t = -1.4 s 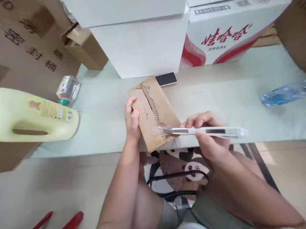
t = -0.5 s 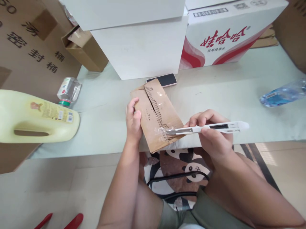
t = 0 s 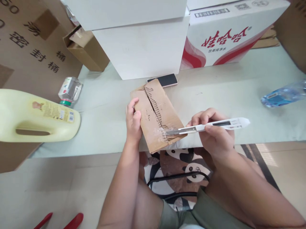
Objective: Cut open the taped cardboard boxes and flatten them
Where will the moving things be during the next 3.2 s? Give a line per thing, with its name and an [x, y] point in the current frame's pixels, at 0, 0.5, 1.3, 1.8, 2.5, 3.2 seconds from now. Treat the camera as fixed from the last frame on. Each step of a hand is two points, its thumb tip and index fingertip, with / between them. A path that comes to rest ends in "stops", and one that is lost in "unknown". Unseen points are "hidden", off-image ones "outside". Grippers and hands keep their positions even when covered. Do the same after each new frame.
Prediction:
small brown cardboard box: [156, 116] [159, 118] [151, 116] [151, 110] [154, 107] [158, 109]
white utility knife: [209, 127] [210, 127] [206, 107] [198, 112] [198, 112] hidden
left hand: [138, 111]/[138, 99] [139, 110]/[138, 99] [126, 108]/[126, 99] [128, 107]/[131, 105] [113, 108]/[119, 103] [119, 109]/[122, 103]
right hand: [201, 126]/[203, 127] [202, 124]/[207, 126] [199, 113]/[202, 108] [180, 120]/[177, 125] [188, 120]/[179, 105] [185, 121]/[179, 109]

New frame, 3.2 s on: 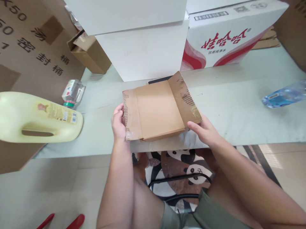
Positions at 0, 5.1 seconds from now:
small brown cardboard box: [159, 109] [163, 122]
right hand: [186, 121]/[179, 109] [198, 109]/[191, 107]

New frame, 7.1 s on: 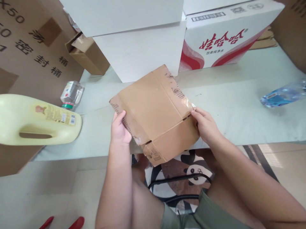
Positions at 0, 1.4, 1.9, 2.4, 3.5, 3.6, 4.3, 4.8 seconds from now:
small brown cardboard box: [154, 114] [154, 113] [154, 110] [153, 109] [155, 103] [155, 103] [156, 100] [144, 108]
left hand: [127, 110]/[125, 105] [127, 110]/[124, 106] [135, 110]/[133, 108] [131, 110]/[130, 108] [141, 111]/[138, 112] [144, 113]/[140, 112] [147, 116]/[144, 111] [130, 111]/[125, 107]
right hand: [189, 111]/[190, 118] [188, 113]/[192, 118] [190, 112]/[193, 116] [188, 113]/[190, 115] [171, 131]/[168, 122] [170, 133]/[167, 122] [160, 136]/[152, 132] [171, 127]/[165, 121]

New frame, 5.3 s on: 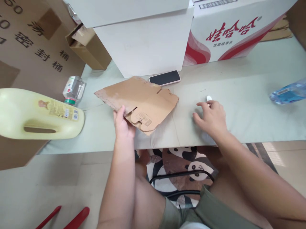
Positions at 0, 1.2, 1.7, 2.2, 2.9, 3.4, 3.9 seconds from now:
small brown cardboard box: hidden hidden [152, 105] [166, 110] [161, 114] [159, 114] [159, 114]
white utility knife: [209, 102] [202, 101] [201, 105] [206, 98] [194, 104] [202, 100] [201, 104]
right hand: [195, 112]/[196, 105] [203, 108]/[201, 98] [201, 105]/[201, 94] [201, 102]/[204, 93] [186, 113]/[192, 97] [193, 110]/[191, 102] [179, 123]/[176, 112]

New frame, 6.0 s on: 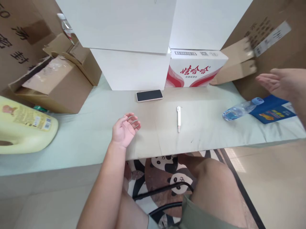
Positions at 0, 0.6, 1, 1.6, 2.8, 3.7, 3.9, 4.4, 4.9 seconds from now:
white utility knife: [179, 118] [179, 118] [179, 118] [179, 118] [179, 118] [179, 118] [179, 118] [181, 115] [182, 137]
taped brown cardboard box: [56, 86] [56, 86] [60, 95] [128, 117] [129, 119] [153, 114] [142, 121] [144, 120] [145, 120]
left hand: [128, 117]/[130, 116] [89, 123]/[91, 123] [72, 127]/[70, 130] [90, 124]/[94, 117] [115, 121]/[117, 118] [138, 127]/[137, 123] [127, 121]/[126, 110] [130, 123]/[129, 112] [130, 123]/[130, 111]

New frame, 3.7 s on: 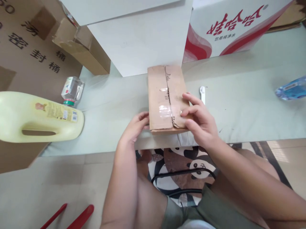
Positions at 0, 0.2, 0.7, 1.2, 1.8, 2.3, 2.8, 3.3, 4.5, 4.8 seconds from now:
white utility knife: [203, 96] [203, 96] [204, 97] [213, 135] [177, 150] [185, 154] [184, 153] [243, 146] [196, 111] [195, 110]
taped brown cardboard box: [167, 99] [154, 108] [157, 107] stops
left hand: [152, 115]/[150, 110] [137, 110]/[135, 96] [140, 112]/[139, 99] [140, 112]/[140, 98] stops
right hand: [185, 119]/[181, 118] [175, 125]/[171, 124] [199, 103]/[206, 93] [183, 130]/[186, 127] [167, 136]/[163, 141] [170, 145]/[168, 147] [171, 146]/[172, 148] [214, 133]/[223, 141] [180, 124]/[176, 125] [179, 123]/[177, 125]

